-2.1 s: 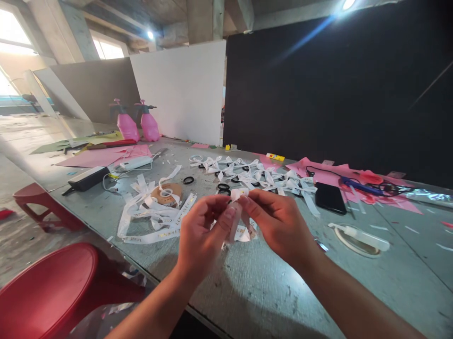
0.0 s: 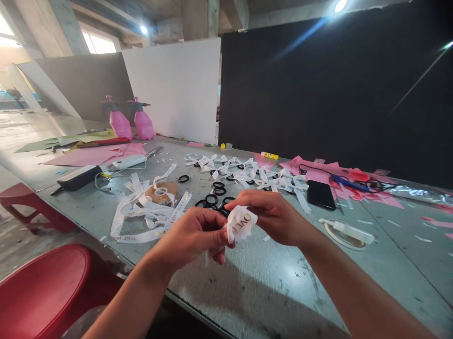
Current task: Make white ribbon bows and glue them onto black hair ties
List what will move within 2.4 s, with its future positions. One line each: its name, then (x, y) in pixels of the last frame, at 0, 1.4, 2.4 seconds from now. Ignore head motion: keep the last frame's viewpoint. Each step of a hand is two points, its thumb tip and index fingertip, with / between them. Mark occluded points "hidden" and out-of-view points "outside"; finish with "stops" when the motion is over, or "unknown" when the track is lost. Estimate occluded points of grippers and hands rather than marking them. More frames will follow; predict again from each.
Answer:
white printed ribbon piece: (241, 224) (222, 211) (234, 222)
left hand: (239, 238)/(232, 244) (215, 208)/(213, 221) (234, 241)/(230, 246)
right hand: (236, 214)/(223, 213) (243, 222)/(246, 231) (245, 202)/(244, 187)

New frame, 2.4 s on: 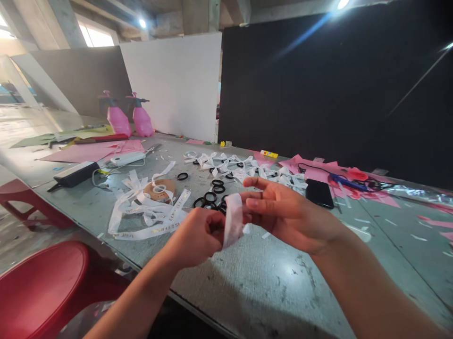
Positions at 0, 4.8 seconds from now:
white printed ribbon piece: (233, 219) (234, 207)
left hand: (233, 239)/(228, 244) (233, 209)/(224, 220)
right hand: (244, 200)/(243, 185) (241, 210)/(226, 176)

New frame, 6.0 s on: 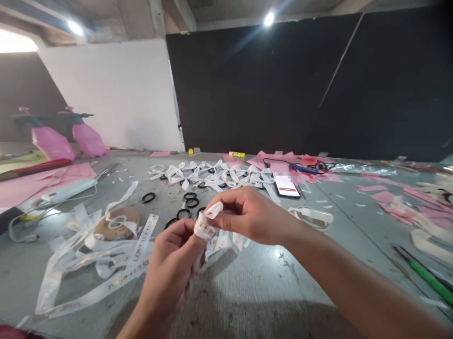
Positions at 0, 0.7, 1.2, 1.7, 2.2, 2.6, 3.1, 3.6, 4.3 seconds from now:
white printed ribbon piece: (207, 226) (197, 218) (202, 225) (199, 228) (196, 221) (201, 219) (198, 218) (203, 226) (196, 220)
left hand: (209, 227)/(203, 239) (196, 221)/(194, 226) (203, 233)/(200, 234) (195, 231)/(195, 230) (198, 228)/(201, 235) (199, 229)/(204, 236) (201, 228)/(203, 242) (203, 228)/(203, 240) (196, 231)/(192, 225)
right hand: (206, 223)/(208, 225) (208, 225)/(205, 214) (211, 222)/(212, 226) (195, 253)/(197, 229) (207, 225)/(205, 236) (209, 222)/(201, 218) (209, 219)/(203, 207) (203, 224)/(225, 216) (202, 216)/(202, 213)

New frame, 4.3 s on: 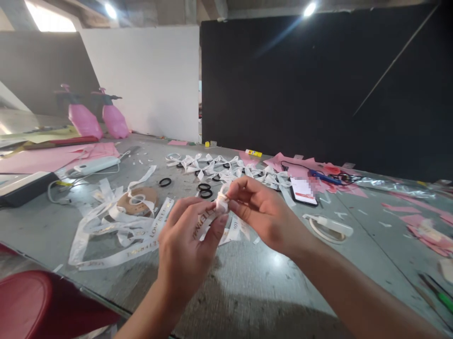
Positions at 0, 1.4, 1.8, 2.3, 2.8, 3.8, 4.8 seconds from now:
white printed ribbon piece: (221, 204) (213, 205) (213, 203) (216, 203) (214, 202) (218, 190) (225, 182)
left hand: (219, 215)/(216, 209) (200, 199)/(206, 205) (187, 195)/(194, 206) (218, 202)/(215, 203) (215, 204)/(213, 204) (224, 190)/(225, 184) (228, 200)/(216, 178)
right hand: (228, 201)/(228, 199) (217, 207)/(213, 204) (226, 193)/(222, 198) (227, 193)/(225, 198) (218, 199)/(219, 201) (235, 172)/(233, 179) (220, 190)/(221, 195)

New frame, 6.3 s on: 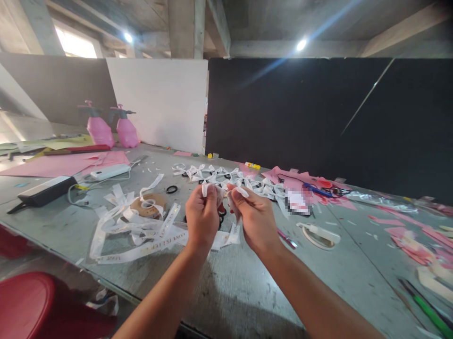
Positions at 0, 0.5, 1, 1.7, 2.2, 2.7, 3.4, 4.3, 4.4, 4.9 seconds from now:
white printed ribbon piece: (224, 191) (227, 192) (215, 190) (220, 193) (222, 193) (212, 189) (231, 191) (284, 161) (282, 160) (276, 166)
left hand: (214, 184)/(216, 201) (225, 188)/(226, 201) (217, 188)/(214, 197) (217, 187)/(221, 196) (217, 184)/(222, 198) (217, 190)/(212, 204) (230, 197)/(227, 205) (283, 163)/(278, 178) (280, 161)/(274, 179) (279, 163)/(278, 170)
right hand: (232, 191)/(226, 190) (235, 187)/(231, 184) (224, 200)/(236, 178) (225, 197)/(224, 201) (228, 194)/(226, 196) (220, 200)/(229, 191) (229, 190)/(225, 193) (284, 161)/(283, 168) (285, 159)/(281, 168) (281, 162)/(276, 160)

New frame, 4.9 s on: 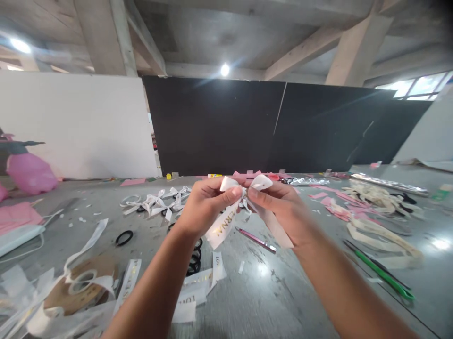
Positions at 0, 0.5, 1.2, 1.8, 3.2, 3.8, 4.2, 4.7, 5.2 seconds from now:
white printed ribbon piece: (243, 192) (248, 188) (248, 184) (243, 188) (243, 182) (233, 181) (234, 188) (240, 187) (259, 182)
left hand: (246, 190)/(245, 194) (237, 177)/(238, 186) (247, 185)/(242, 177) (253, 196)/(251, 190) (244, 195)/(240, 202) (242, 182)/(241, 195) (233, 176)/(238, 191) (243, 183)/(247, 186) (254, 189)/(254, 182)
right hand: (248, 188)/(241, 184) (257, 186)/(255, 186) (270, 175)/(255, 179) (247, 191)/(239, 185) (249, 185)/(247, 198) (243, 193)/(241, 193) (243, 194)/(243, 199) (240, 196)/(244, 205) (252, 180)/(250, 185)

